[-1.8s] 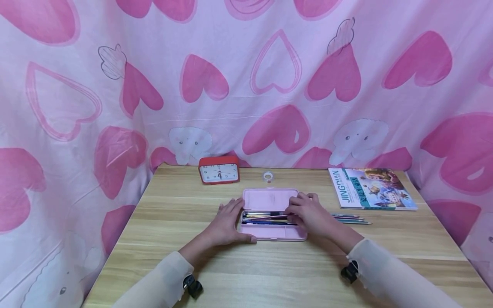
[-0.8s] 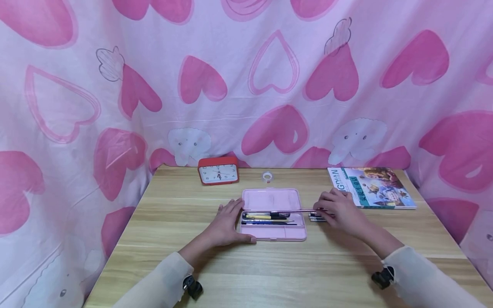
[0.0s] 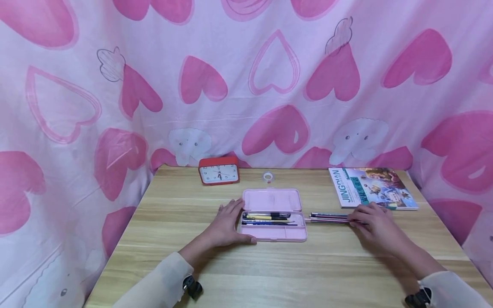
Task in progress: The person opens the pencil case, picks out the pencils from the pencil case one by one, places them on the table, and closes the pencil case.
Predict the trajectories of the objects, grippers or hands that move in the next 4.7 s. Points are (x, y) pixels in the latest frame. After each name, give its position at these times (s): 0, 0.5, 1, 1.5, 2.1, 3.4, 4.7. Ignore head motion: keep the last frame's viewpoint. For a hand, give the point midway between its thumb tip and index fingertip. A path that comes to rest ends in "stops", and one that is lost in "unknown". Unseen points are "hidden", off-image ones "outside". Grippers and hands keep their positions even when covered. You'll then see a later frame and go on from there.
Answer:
right hand: (352, 226) (356, 227) (357, 228) (352, 224) (313, 214) (286, 223) (285, 219)

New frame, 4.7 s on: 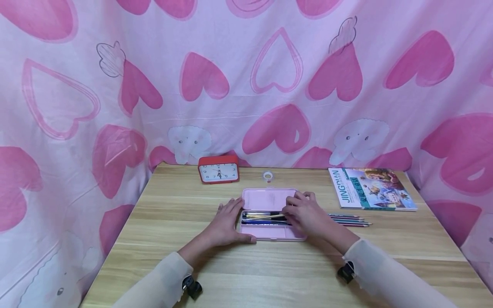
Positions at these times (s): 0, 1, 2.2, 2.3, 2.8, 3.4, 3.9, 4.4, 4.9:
right hand: (285, 219) (320, 214) (350, 227) stops

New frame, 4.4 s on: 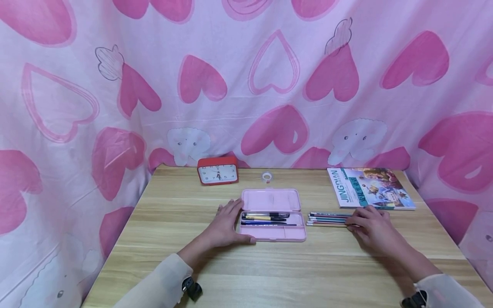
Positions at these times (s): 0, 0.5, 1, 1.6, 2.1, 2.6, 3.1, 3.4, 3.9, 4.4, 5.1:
blue patterned pencil: (268, 224) (268, 224) (268, 224) (268, 224) (268, 224) (268, 224) (270, 222) (271, 221) (283, 217) (301, 213) (335, 224)
right hand: (351, 229) (351, 229) (350, 229) (321, 215) (291, 223) (288, 229) (287, 228) (288, 227) (297, 219) (316, 217) (350, 226)

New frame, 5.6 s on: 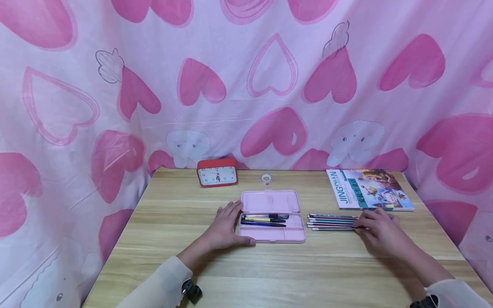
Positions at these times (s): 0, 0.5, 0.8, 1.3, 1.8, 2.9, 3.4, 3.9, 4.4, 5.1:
right hand: (358, 233) (357, 234) (335, 224) (286, 233) (285, 233) (292, 197) (292, 193) (295, 198) (294, 226) (287, 226)

